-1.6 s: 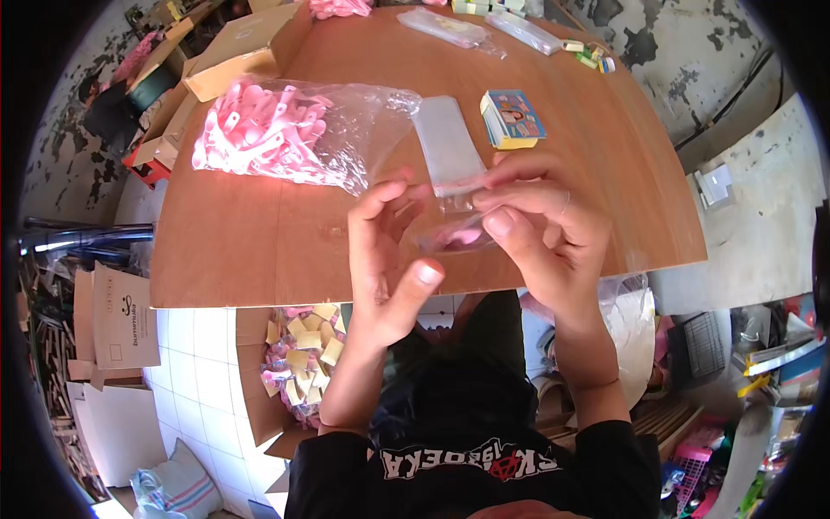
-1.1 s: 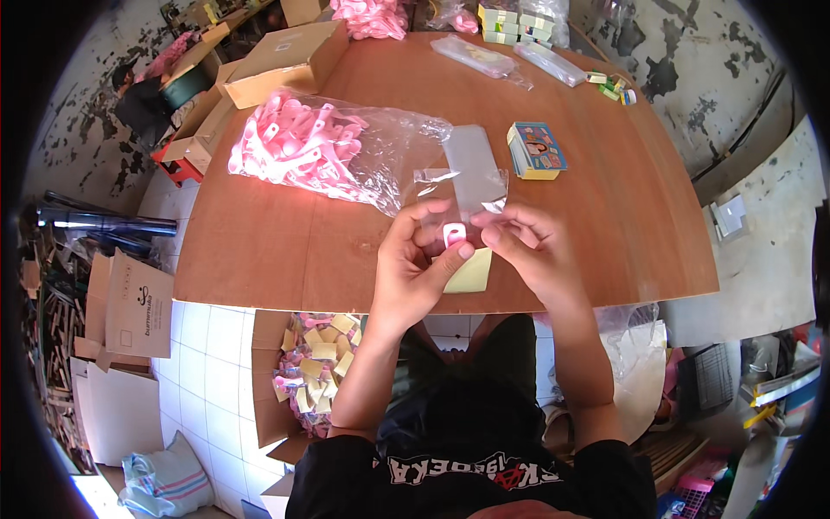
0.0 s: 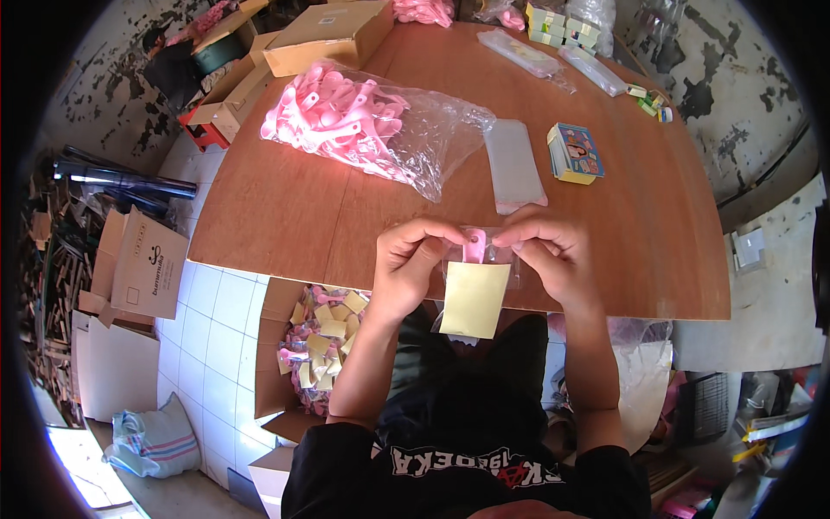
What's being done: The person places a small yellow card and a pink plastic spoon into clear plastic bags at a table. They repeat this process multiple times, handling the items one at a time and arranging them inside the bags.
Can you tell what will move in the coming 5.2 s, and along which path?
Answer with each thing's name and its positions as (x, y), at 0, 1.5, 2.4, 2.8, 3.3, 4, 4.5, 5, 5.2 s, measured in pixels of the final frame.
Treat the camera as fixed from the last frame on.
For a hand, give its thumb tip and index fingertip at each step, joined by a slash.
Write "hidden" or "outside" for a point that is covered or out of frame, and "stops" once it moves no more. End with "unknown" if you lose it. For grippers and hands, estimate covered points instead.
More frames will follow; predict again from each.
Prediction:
small clear plastic bag: hidden (514, 168) (488, 240) (504, 258) (500, 276) (489, 280) (453, 293) (443, 288) (458, 282)
small yellow card: (578, 149) (578, 149) (578, 151) (567, 180) (524, 227) (487, 288) (455, 327) (444, 319) (455, 310)
pink plastic spoon: hidden hidden hidden hidden hidden hidden hidden (428, 123) (525, 155)
left hand: (443, 237)/(461, 237) (481, 220)/(502, 208) (480, 218)/(479, 194) (508, 234)/(510, 205) (509, 251)/(514, 220) (506, 258)/(518, 235) (466, 308)/(457, 261) (455, 302)/(446, 253) (467, 294)/(460, 243)
right hand: (515, 240)/(499, 241) (539, 172)/(544, 173) (597, 180)/(591, 168) (619, 184)/(609, 172) (560, 213)/(559, 203) (510, 290)/(497, 268) (454, 149)/(444, 146) (448, 153)/(443, 144) (562, 157)/(558, 147)

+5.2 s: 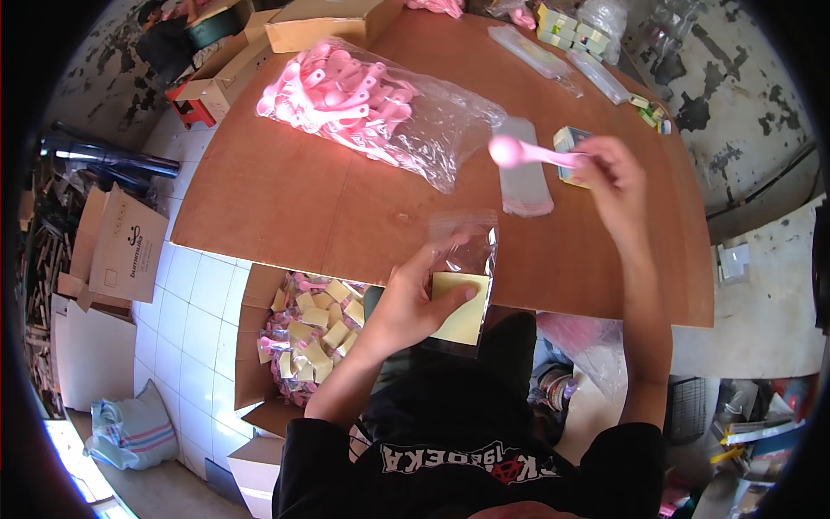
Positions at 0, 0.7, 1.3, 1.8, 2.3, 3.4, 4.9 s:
small clear plastic bag: (462, 279) (504, 297) (517, 315) (549, 322) (521, 297) (548, 228) (508, 278)
small yellow card: (459, 308) (495, 325) (499, 338) (504, 334) (510, 330) (541, 238) (508, 285)
pink plastic spoon: (534, 154) (546, 251) (526, 304) (544, 324) (524, 294) (556, 230) (519, 241)
left hand: (470, 291)/(465, 238) (510, 278)/(521, 266) (524, 290)/(522, 287) (525, 318)/(539, 305) (507, 286)/(522, 264) (546, 259)/(547, 195) (498, 262)/(504, 235)
right hand: (571, 159)/(568, 150) (580, 222)/(576, 211) (540, 283)/(540, 271) (566, 289)/(566, 288) (665, 224)/(665, 219) (582, 206)/(578, 192) (531, 273)/(532, 252)

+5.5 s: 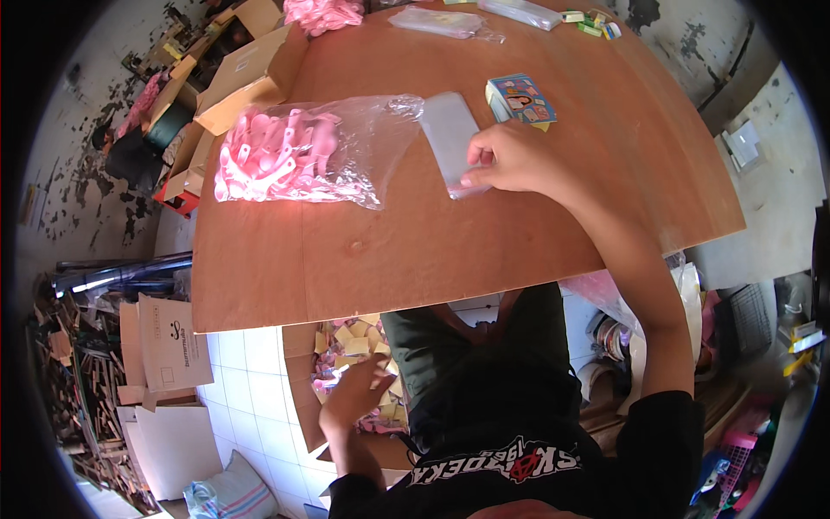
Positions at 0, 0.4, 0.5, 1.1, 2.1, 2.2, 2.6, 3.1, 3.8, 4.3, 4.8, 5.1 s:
small clear plastic bag: (453, 143) (452, 143) (457, 139) (464, 225) (466, 256) (471, 268) (468, 255) (456, 261) (434, 264) (434, 259) (473, 264) (479, 260)
small yellow card: (523, 100) (523, 100) (523, 100) (523, 100) (490, 197) (487, 216) (470, 270) (450, 282) (436, 308) (436, 296) (473, 300) (477, 301)
pink plastic spoon: hidden hidden hidden hidden hidden hidden hidden hidden hidden (492, 136) (493, 215) (486, 234)
left hand: (395, 381)/(392, 360) (457, 237)/(463, 219) (456, 213)/(462, 197) (463, 234)/(457, 201) (467, 236)/(464, 211) (472, 241)/(470, 216) (476, 233)/(475, 205) (481, 261)/(474, 220) (453, 280)/(438, 238) (455, 266)/(438, 225) (484, 266)/(482, 232) (462, 247)/(488, 234)
right hand: (476, 171)/(479, 161) (476, 165)/(477, 162) (480, 164)/(480, 162) (523, 135)/(517, 124) (526, 176)/(523, 171) (518, 193)/(516, 187) (490, 235)/(482, 224) (485, 267)/(467, 258) (368, 174)/(364, 161) (524, 104)/(511, 109) (508, 178)/(502, 182) (492, 220)/(492, 188)

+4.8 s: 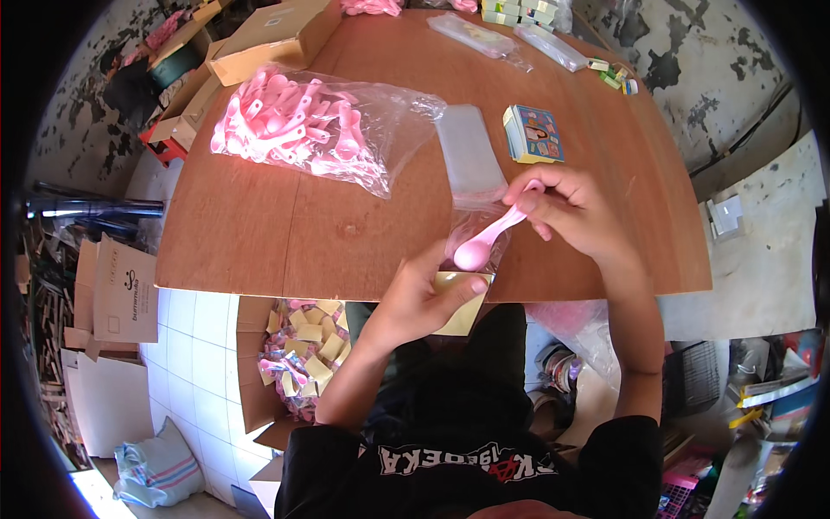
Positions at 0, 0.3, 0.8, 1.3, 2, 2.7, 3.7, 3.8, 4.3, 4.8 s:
small clear plastic bag: (467, 270) (473, 267) (472, 279) (479, 281) (476, 283) (456, 287) (487, 253) (493, 219) (481, 216) (476, 250)
small yellow card: (460, 304) (465, 305) (458, 320) (460, 322) (449, 326) (438, 331) (491, 284) (485, 241) (480, 251) (475, 272)
pink plastic spoon: (497, 227) (489, 243) (472, 291) (471, 294) (479, 300) (447, 306) (494, 251) (513, 212) (495, 214) (482, 228)
left hand: (476, 273)/(479, 242) (461, 251)/(483, 244) (462, 273)/(481, 260) (457, 268)/(476, 249) (466, 291)/(475, 253) (433, 282)/(452, 251) (470, 244)/(471, 211) (476, 259)/(448, 186) (485, 246)/(485, 221) (453, 206)/(462, 198)
right hand: (520, 197)/(511, 199) (497, 232)/(504, 202) (490, 262)/(494, 250) unknown

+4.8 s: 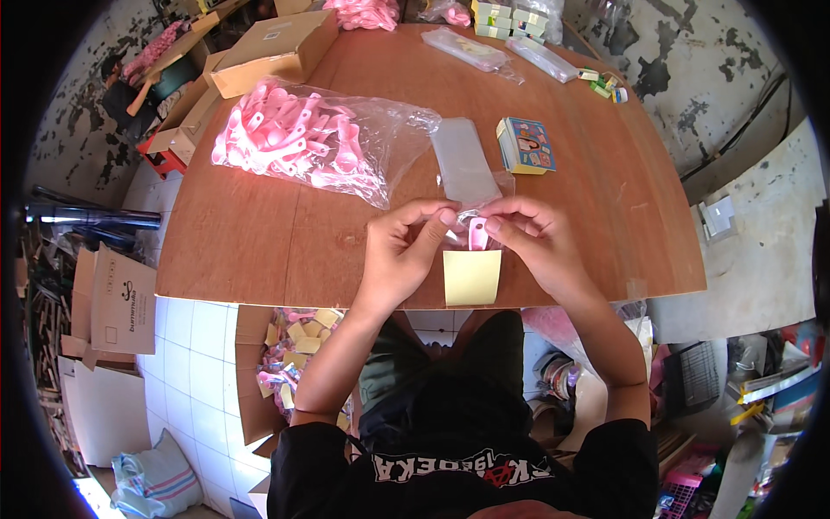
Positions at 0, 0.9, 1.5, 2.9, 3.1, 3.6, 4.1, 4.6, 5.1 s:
small clear plastic bag: (472, 257) (468, 275) (346, 382) hidden hidden hidden hidden hidden hidden
small yellow card: (472, 278) (464, 290) (346, 387) hidden hidden hidden hidden hidden hidden
small clear plastic bag: hidden hidden (468, 165) (479, 246) (469, 243) (479, 254) (454, 281) (467, 286) (465, 295)
small yellow card: (529, 143) (529, 143) (529, 143) (529, 143) (529, 144) (498, 194) (473, 259) (464, 295) (462, 305)
left hand: (449, 216)/(457, 208) (447, 246)/(454, 231) (354, 379)/(364, 351) (465, 259)/(463, 228) (456, 243)/(450, 216) (466, 239)/(464, 217) (476, 258)/(479, 239) (475, 251)/(482, 232) (490, 253)/(499, 226)
right hand: (490, 223)/(481, 213) (500, 248)/(487, 241) (492, 274)/(482, 250) (533, 159)/(532, 144) (541, 169)/(538, 155) (543, 184)/(537, 175) (505, 236)/(503, 226) (494, 278)/(481, 256) (499, 288)/(495, 266)

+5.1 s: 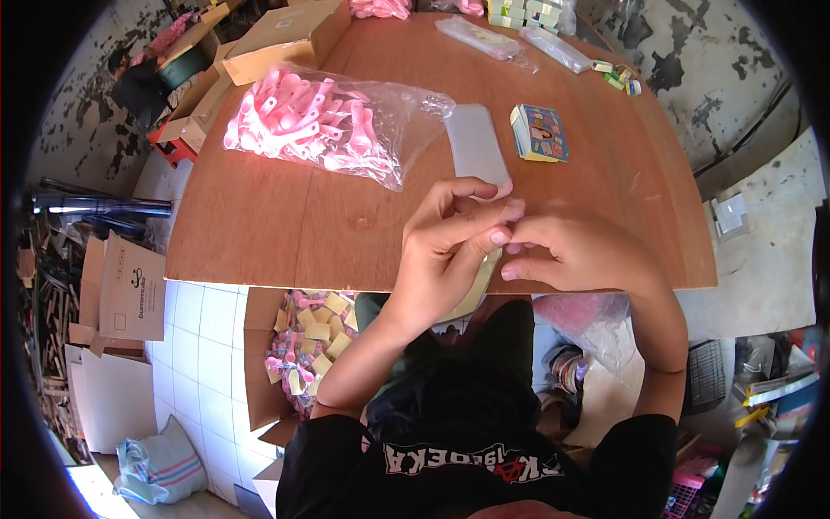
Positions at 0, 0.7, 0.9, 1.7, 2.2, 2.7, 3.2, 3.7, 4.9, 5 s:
small clear plastic bag: (477, 275) (419, 269) (416, 263) (470, 266) (477, 264) (487, 268) (479, 265) (476, 260) (487, 215) (490, 219)
small yellow card: (475, 285) (421, 315) (419, 308) (464, 304) (464, 304) (463, 307) (462, 310) (460, 303) (490, 249) (492, 254)
pink plastic spoon: hidden hidden hidden (490, 217) (476, 263) (483, 273) (471, 269) (468, 263) (471, 220) (474, 220)
left hand: (503, 234)/(512, 208) (440, 275)/(422, 226) (438, 265)/(415, 216) (484, 259)/(479, 213) (467, 249)/(476, 228) (470, 277)/(481, 255) (451, 251)/(473, 228) (447, 247)/(467, 223) (499, 244)/(488, 187) (497, 242)/(489, 188)
right hand: (511, 271)/(508, 249) (405, 158)/(403, 153) (403, 161)/(401, 157) (513, 177)/(495, 173) (491, 236)/(493, 222) (513, 243)/(508, 241) (669, 162)/(665, 160) (663, 185)/(659, 169) (521, 205)/(510, 184) (514, 212)/(504, 199)

